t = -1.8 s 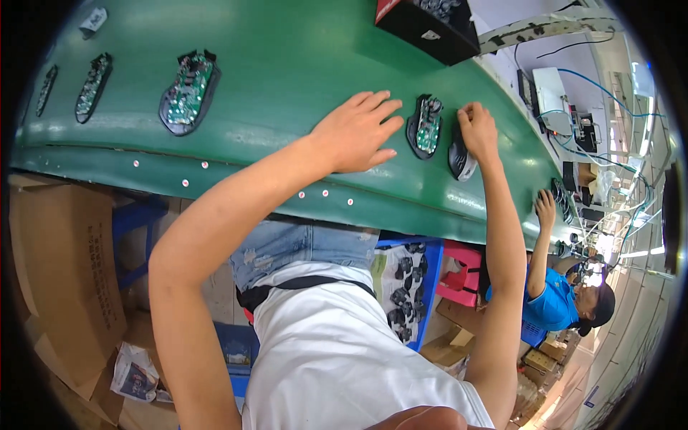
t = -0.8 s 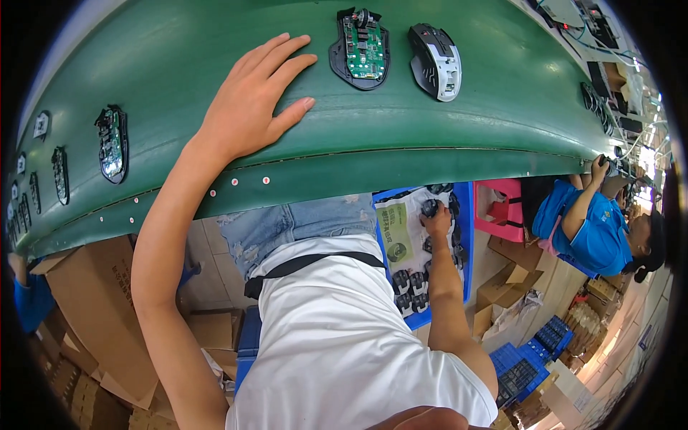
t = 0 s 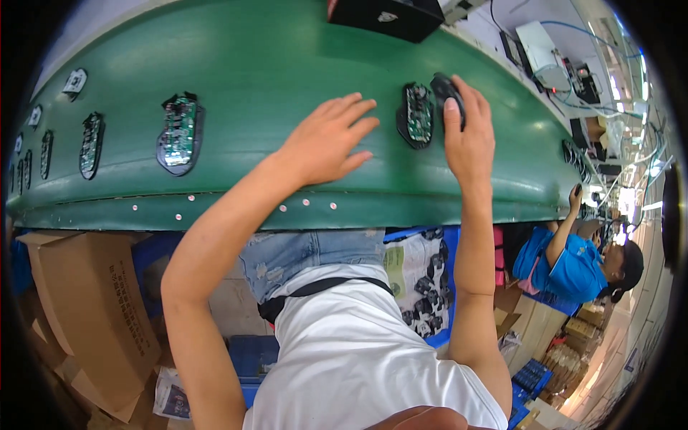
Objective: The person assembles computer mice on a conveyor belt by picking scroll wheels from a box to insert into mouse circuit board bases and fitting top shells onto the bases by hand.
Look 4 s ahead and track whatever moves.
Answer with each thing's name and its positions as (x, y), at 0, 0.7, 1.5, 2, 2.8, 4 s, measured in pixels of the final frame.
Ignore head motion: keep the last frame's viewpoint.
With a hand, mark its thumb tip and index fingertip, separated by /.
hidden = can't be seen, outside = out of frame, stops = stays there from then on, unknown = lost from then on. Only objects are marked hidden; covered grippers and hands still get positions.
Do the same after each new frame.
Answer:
black and silver mouse top shell: (447, 97) (416, 117) (427, 117) (448, 132) (461, 139) (461, 139)
left hand: (364, 153)/(374, 120) (374, 163)/(382, 128) (375, 159)/(385, 128) (357, 125)/(358, 99) (354, 114)/(356, 92) (348, 108)/(352, 90)
right hand: (455, 105)/(460, 80) (428, 81)/(431, 65) (430, 84)/(424, 77) (442, 100)/(447, 76) outside (348, 77)/(348, 70)

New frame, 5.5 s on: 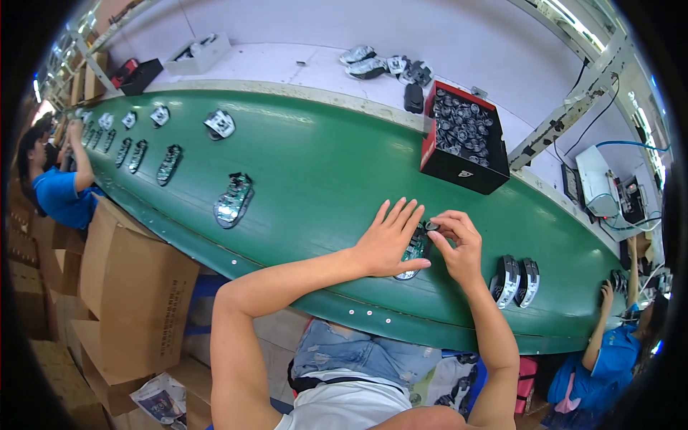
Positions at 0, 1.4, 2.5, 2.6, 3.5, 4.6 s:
mouse base with green circuit board: (412, 253) (417, 254) (438, 228) (435, 230) (433, 247) (433, 247)
black and silver mouse top shell: (219, 125) (219, 125) (219, 125) (227, 124) (463, 234) (450, 243)
left hand: (421, 265)/(415, 208) (407, 284)/(425, 224) (433, 252)/(447, 219) (430, 251)/(444, 218) (423, 280)/(422, 244) (412, 285)/(413, 275)
right hand: (431, 234)/(432, 220) (432, 241)/(432, 222) (224, 135)/(222, 107) (228, 139)/(227, 117) (459, 243)/(469, 215) (480, 217)/(489, 192)

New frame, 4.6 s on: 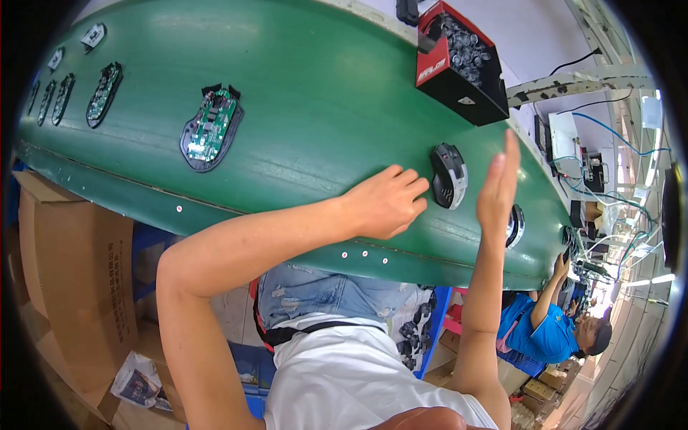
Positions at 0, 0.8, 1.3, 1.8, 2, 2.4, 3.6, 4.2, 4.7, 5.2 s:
mouse base with green circuit board: (442, 184) hidden hidden (453, 199) (457, 204) hidden hidden hidden hidden hidden
black and silver mouse top shell: (449, 175) (451, 163) (452, 167) (446, 183) (451, 186) (462, 184) (469, 184) (499, 207) stops
mouse base with green circuit board: (211, 128) (211, 128) (211, 128) (211, 128) (211, 128) (211, 128) (211, 128) (211, 128) (262, 125) (390, 144)
left hand: (405, 218)/(408, 207) (392, 200)/(406, 192) (388, 177)/(409, 156) (394, 208)/(432, 177) (400, 203)/(433, 177) (389, 192)/(413, 169) unknown
right hand: (488, 155)/(497, 131) (422, 156)/(439, 141) (428, 153)/(436, 141) (441, 151)/(439, 148) (439, 161)/(441, 152) (435, 179)/(459, 158) (443, 177)/(466, 160) (447, 165)/(476, 144) (440, 69)/(445, 62) (467, 62)/(469, 52)

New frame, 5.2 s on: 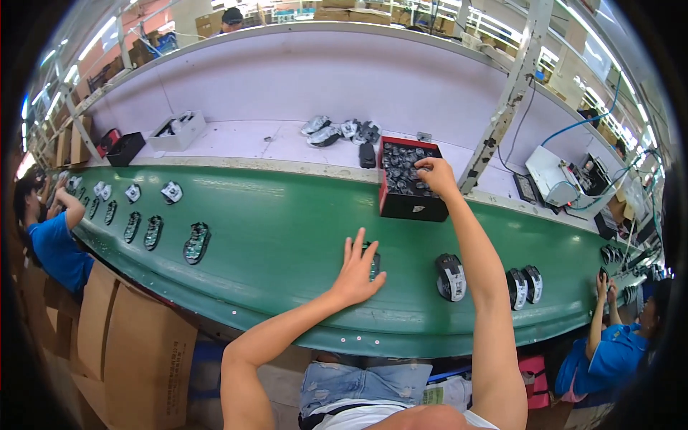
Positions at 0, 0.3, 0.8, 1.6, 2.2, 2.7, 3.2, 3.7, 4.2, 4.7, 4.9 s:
mouse base with green circuit board: (369, 262) (391, 267) (399, 276) (404, 276) (395, 278) (397, 279) (399, 280) (403, 282) (409, 283) (403, 282) (410, 283)
black scroll wheel: (417, 166) (423, 166) (407, 255) (411, 259) (408, 259) (403, 260) (405, 259) hidden hidden hidden hidden
left hand: (382, 274)/(373, 243) (379, 286)/(384, 253) (380, 292)/(386, 260) (392, 314)/(398, 258) (393, 313)/(393, 261) unknown
right hand: (418, 174)/(417, 164) (415, 169)/(416, 172) (398, 257)/(401, 249) (406, 270)/(406, 250) (408, 269)/(408, 249) (406, 272)/(404, 251) (407, 270)/(410, 251) (411, 272)/(412, 252) (415, 273)/(410, 248) (406, 270)/(411, 247) (409, 268)/(413, 246)

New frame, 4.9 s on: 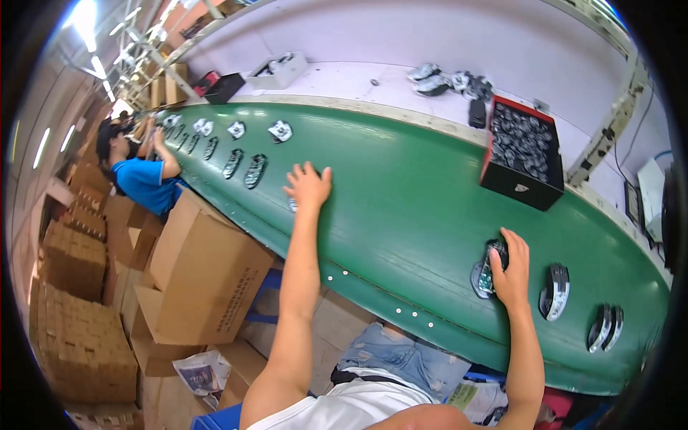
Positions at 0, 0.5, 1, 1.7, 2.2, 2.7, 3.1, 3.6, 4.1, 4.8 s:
mouse base with green circuit board: (488, 271) (490, 273) (490, 271) (495, 275) (498, 278) (498, 278) (498, 278) (494, 290) (499, 290) (503, 291)
black and silver mouse top shell: (281, 131) (281, 131) (303, 126) (495, 243) (534, 255) (518, 271) (517, 277) (514, 284) (518, 284) (520, 286)
left hand: (330, 172)/(307, 164) (308, 136)/(283, 120) (305, 131)/(289, 126) (470, 261)/(475, 211) (483, 250)/(488, 211) (483, 283)/(495, 246) (486, 279)/(494, 249) (487, 281)/(497, 251) (487, 279)/(497, 253) (483, 283)/(495, 256)
right hand: (493, 253)/(505, 230) (496, 253)/(506, 235) (490, 246)/(502, 232) (491, 257)/(510, 227) (528, 254)/(549, 220) (519, 265)/(536, 238) (516, 264)/(529, 241) (516, 267)/(524, 244) (531, 254)/(527, 246) (518, 283)/(535, 259)

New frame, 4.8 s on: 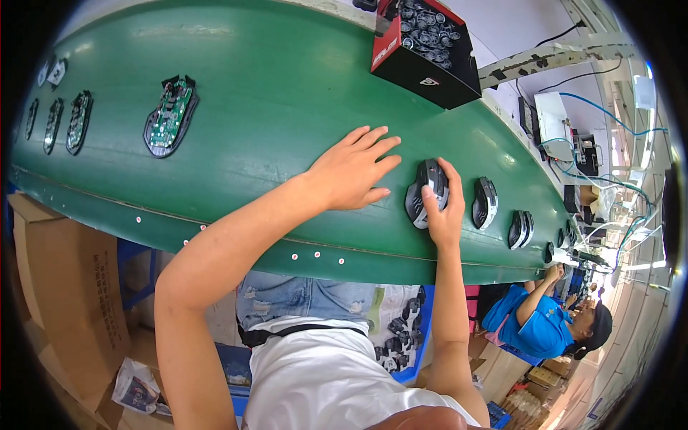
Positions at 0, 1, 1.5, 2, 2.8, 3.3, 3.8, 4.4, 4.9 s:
black and silver mouse top shell: (430, 191) (419, 201) (426, 201) (429, 206) (430, 207) (440, 201) (457, 213) stops
mouse base with green circuit board: (171, 116) (171, 116) (171, 116) (171, 116) (171, 116) (171, 116) (212, 117) (380, 161) (388, 181)
right hand: (427, 187)/(443, 161) (405, 206)/(419, 171) (413, 206)/(430, 174) (419, 213)/(431, 189) (426, 215)/(435, 187) (429, 205)/(445, 181) (351, 130)/(379, 91) (404, 61)/(412, 54) (421, 58)/(430, 57)

